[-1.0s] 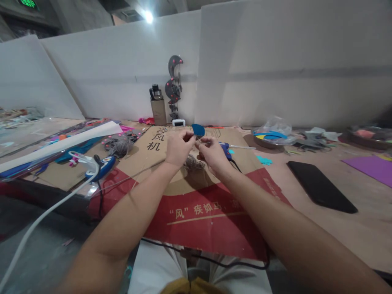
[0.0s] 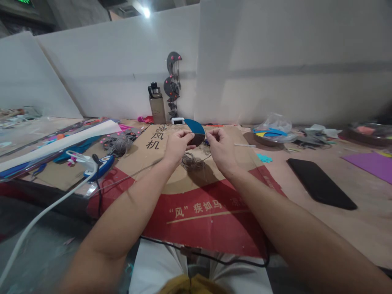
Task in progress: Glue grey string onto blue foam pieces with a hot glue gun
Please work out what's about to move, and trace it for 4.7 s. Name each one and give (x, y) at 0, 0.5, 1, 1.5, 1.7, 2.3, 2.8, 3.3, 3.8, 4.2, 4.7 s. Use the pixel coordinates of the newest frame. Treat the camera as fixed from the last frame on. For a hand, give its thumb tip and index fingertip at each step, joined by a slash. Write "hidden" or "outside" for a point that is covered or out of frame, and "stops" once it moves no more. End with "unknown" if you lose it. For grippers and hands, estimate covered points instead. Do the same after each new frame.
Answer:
blue foam crescent partly wrapped in string: (197, 131) (197, 131) (195, 132) (196, 132) (196, 133) (199, 130) (200, 134) (204, 131) (205, 131) (203, 132) (160, 115)
loose bundle of grey string: (192, 162) (191, 161) (191, 160) (191, 162) (191, 162) (196, 163) (195, 164) (193, 163) (193, 164) (193, 163) (183, 158)
left hand: (195, 134)/(194, 134) (194, 133)/(193, 134) (192, 134)/(192, 135) (192, 135)/(192, 135) (193, 134)/(193, 136) (205, 145)/(198, 138) (203, 142)/(198, 138) (199, 139)/(198, 137) (199, 135)/(197, 134) (196, 131)/(193, 134) (155, 117)/(154, 121)
right hand: (208, 134)/(207, 135) (205, 133)/(206, 135) (200, 136)/(204, 138) (201, 136)/(207, 139) (200, 136)/(205, 139) (205, 136)/(205, 138) (202, 136)/(200, 138) (200, 138)/(198, 137) (202, 136)/(200, 137) (200, 137)/(198, 141) (205, 140)/(207, 145)

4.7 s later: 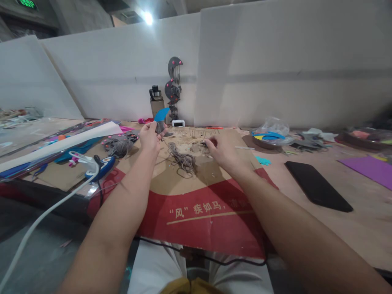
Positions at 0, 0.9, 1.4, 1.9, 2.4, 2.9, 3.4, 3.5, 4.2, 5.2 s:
blue foam crescent partly wrapped in string: (161, 118) (178, 125) (186, 129) (188, 130) (187, 129) (187, 129) (183, 126) (184, 126) (192, 132) (199, 130)
blue hot glue gun: (206, 146) (216, 112) (207, 137) (204, 140) (204, 140) (204, 141) (209, 137) (213, 136) (211, 145) (229, 151)
left hand: (156, 120)/(155, 123) (174, 128)/(172, 129) (182, 131)/(181, 132) (185, 132)/(182, 132) (183, 130)/(180, 131) (183, 131)/(180, 132) (178, 128)/(175, 129) (178, 128)/(175, 129) (189, 135)/(189, 134) (191, 131)/(189, 132)
right hand: (205, 142)/(207, 147) (205, 132)/(207, 127) (201, 143)/(201, 140) (198, 146)/(198, 140) (198, 146)/(199, 140) (198, 147)/(199, 140) (203, 145)/(204, 142) (205, 145)/(206, 145) (206, 140)/(211, 138) (201, 134)/(201, 137)

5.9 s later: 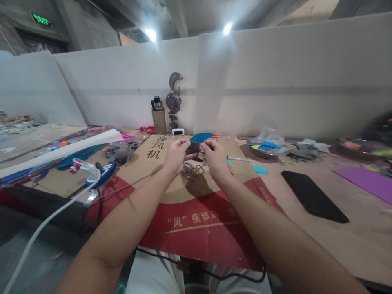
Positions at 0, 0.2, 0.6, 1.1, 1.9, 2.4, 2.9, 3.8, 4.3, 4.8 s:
blue foam crescent partly wrapped in string: (199, 140) (199, 140) (198, 141) (197, 141) (195, 143) (190, 144) stops
left hand: (190, 141)/(189, 142) (190, 142)/(190, 143) (192, 144)/(191, 143) (190, 143)/(189, 144) (195, 148)/(196, 147) (195, 149)/(195, 151) (193, 146)/(190, 146) stops

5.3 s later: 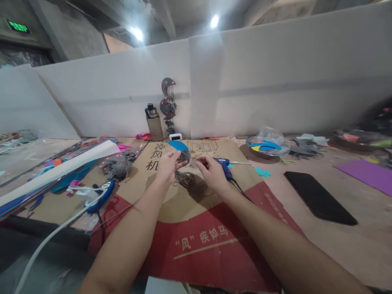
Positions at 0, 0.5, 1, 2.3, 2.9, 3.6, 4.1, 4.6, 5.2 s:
blue foam crescent partly wrapped in string: (182, 149) (175, 148) (180, 149) (181, 148) (180, 148) (179, 148) (188, 150) (190, 152) (191, 153)
blue hot glue gun: (224, 167) (217, 165) (213, 155) (204, 158) (204, 158) (212, 162) (224, 173) stops
left hand: (181, 151)/(181, 155) (174, 148)/(174, 149) (182, 150)/(180, 154) (185, 154)/(183, 155) (181, 153)/(181, 154) (182, 152)/(180, 154) (185, 156)/(187, 155) (190, 156)/(190, 156) (190, 156)/(188, 158)
right hand: (197, 162)/(195, 162) (209, 168)/(211, 170) (215, 161)/(219, 162) (201, 166)/(201, 162) (202, 166)/(203, 163) (212, 166)/(217, 168) (188, 163)/(197, 157) (198, 155)/(199, 156) (201, 155)/(201, 156)

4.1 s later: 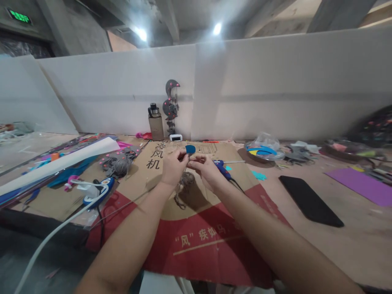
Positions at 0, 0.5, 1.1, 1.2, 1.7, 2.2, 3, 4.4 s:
blue foam crescent partly wrapped in string: (190, 150) (192, 152) (193, 153) (193, 153) (193, 153) (193, 155) (192, 154) (201, 154)
left hand: (187, 155)/(189, 155) (192, 156)/(191, 156) (192, 155)/(190, 158) (192, 155)/(190, 158) (192, 156)/(189, 159) (191, 158)/(192, 158) (188, 159)/(189, 157) (199, 160)/(194, 159)
right hand: (190, 162)/(199, 157) (200, 155)/(200, 156) (203, 155)/(202, 156) (203, 155)/(202, 156) (200, 156)/(203, 158) stops

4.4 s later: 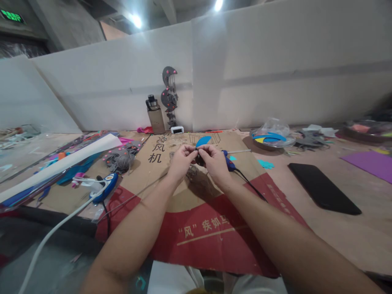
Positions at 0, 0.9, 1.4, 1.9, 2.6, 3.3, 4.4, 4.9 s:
blue foam crescent partly wrapped in string: (202, 145) (195, 143) (181, 138) (188, 141) (190, 142) (189, 142) (192, 140) (205, 147)
blue hot glue gun: (227, 160) (227, 160) (215, 158) (229, 137) (205, 152) (207, 151) (215, 154) (227, 163)
left hand: (199, 151)/(194, 150) (190, 146)/(189, 147) (177, 142)/(178, 142) (187, 145)/(187, 144) (188, 146)/(188, 146) (189, 145)/(188, 146) (188, 144)/(187, 144) (199, 151)/(202, 147)
right hand: (199, 149)/(198, 150) (194, 154)/(191, 154) (219, 162)/(220, 159) (222, 148)/(222, 146) (203, 158)/(202, 154) (205, 157)/(204, 154) (211, 159)/(216, 162) (197, 158)/(204, 152)

